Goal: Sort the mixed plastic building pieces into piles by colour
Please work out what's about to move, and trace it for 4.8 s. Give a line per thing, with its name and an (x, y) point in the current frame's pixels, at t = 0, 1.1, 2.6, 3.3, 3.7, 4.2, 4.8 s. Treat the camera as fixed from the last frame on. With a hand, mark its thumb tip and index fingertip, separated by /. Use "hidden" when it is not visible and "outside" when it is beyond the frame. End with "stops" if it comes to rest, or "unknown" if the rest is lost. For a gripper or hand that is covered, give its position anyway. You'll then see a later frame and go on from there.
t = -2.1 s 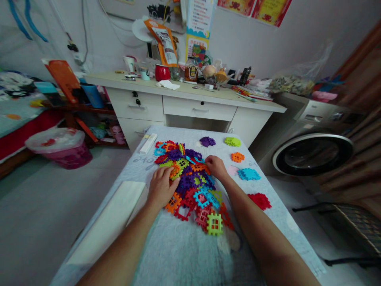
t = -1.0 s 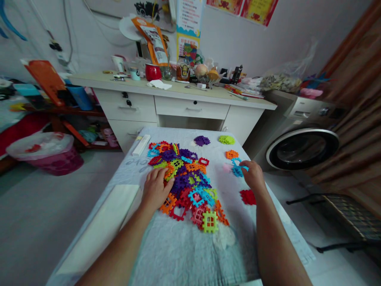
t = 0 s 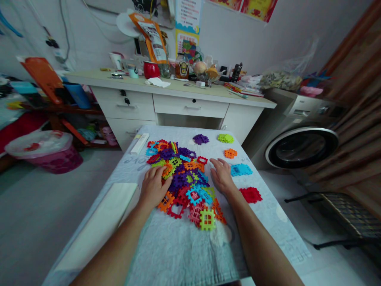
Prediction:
red square frame piece: (202, 160) (212, 171) (247, 191) stops
purple building piece: hidden hidden (206, 180) (209, 179) (214, 175) (203, 151) (199, 140)
right hand: (214, 170)/(210, 161) (214, 172)/(213, 165) (229, 187)/(227, 178) (211, 185)/(209, 180) (218, 179)/(214, 176) (207, 153)/(210, 153) (200, 142)/(202, 141)

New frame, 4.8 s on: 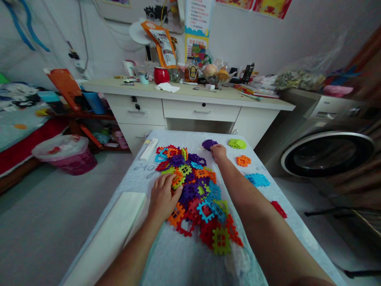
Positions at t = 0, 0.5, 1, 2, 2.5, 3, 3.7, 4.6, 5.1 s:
purple building piece: (201, 161) (201, 161) (201, 161) (202, 159) (212, 146) (213, 146) (214, 146) hidden hidden
purple square frame piece: hidden hidden hidden hidden (193, 158) (193, 158) (194, 159) (202, 154) (207, 155)
right hand: (210, 148)/(212, 147) (208, 145)/(210, 144) (209, 160)/(207, 157) (206, 164)/(205, 157) (215, 148)/(215, 147) (217, 147)/(215, 145) (201, 162)/(197, 158) (208, 154)/(206, 156) (205, 158)/(211, 152)

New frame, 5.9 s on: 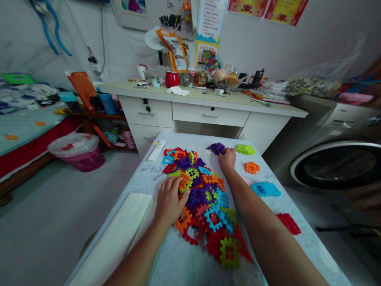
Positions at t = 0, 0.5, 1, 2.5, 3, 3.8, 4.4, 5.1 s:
purple building piece: (200, 163) (200, 163) (201, 161) (211, 147) (213, 149) (219, 151) hidden hidden
purple square frame piece: hidden hidden hidden hidden (195, 155) (196, 153) (206, 154) (212, 151)
right hand: (221, 154)/(222, 151) (218, 156)/(215, 152) (205, 166)/(205, 164) (214, 145)/(212, 146) (215, 151)/(211, 150) (196, 157)/(197, 152) (209, 155)/(210, 152) unknown

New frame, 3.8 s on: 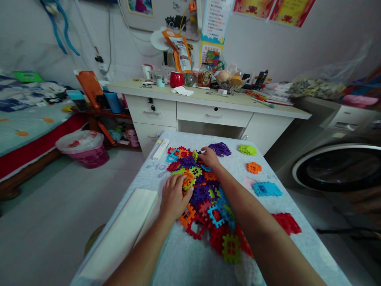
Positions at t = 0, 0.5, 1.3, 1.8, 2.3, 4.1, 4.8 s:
purple square frame piece: (199, 153) (209, 153) (215, 150) (219, 149) hidden hidden hidden
lime green window piece: (195, 156) (195, 156) (195, 156) (199, 158) (201, 158) (252, 151) (253, 152)
right hand: (200, 156)/(200, 151) (212, 155)/(213, 152) unknown

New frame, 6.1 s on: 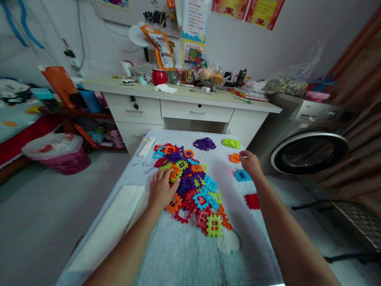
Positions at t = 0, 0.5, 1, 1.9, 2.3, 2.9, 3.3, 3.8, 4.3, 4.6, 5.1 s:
orange building piece: (196, 168) (197, 169) (203, 167) (235, 158) (237, 157) (237, 157) (237, 157) (237, 157) hidden hidden hidden
purple square tile piece: hidden hidden hidden hidden (200, 174) (203, 174) (203, 175) (214, 174) (212, 171) (212, 170) (210, 150)
right hand: (240, 157)/(238, 155) (200, 174)/(197, 169) (207, 172)/(204, 170) (238, 156)/(237, 154) (223, 166)/(221, 162) (204, 180)/(203, 169) (207, 177)/(207, 175) (220, 179)/(214, 172) (219, 177)/(215, 166) (219, 175)/(214, 166) (212, 156)/(213, 150)

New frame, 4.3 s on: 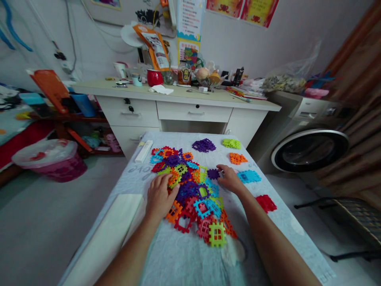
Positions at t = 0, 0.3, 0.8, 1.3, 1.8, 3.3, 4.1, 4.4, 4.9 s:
purple square tile piece: (213, 173) (213, 173) (210, 151) (201, 144) (202, 143) hidden hidden hidden hidden
orange square frame piece: (188, 156) (188, 156) (188, 156) (188, 156) (188, 156) (239, 152) (239, 158) stops
right hand: (220, 180)/(215, 168) (220, 178)/(215, 168) (212, 158)/(213, 151) (201, 144)/(205, 142) (197, 148)/(196, 146) (243, 152)/(243, 152) (217, 166)/(215, 165) (209, 174)/(202, 167) (211, 175)/(208, 168)

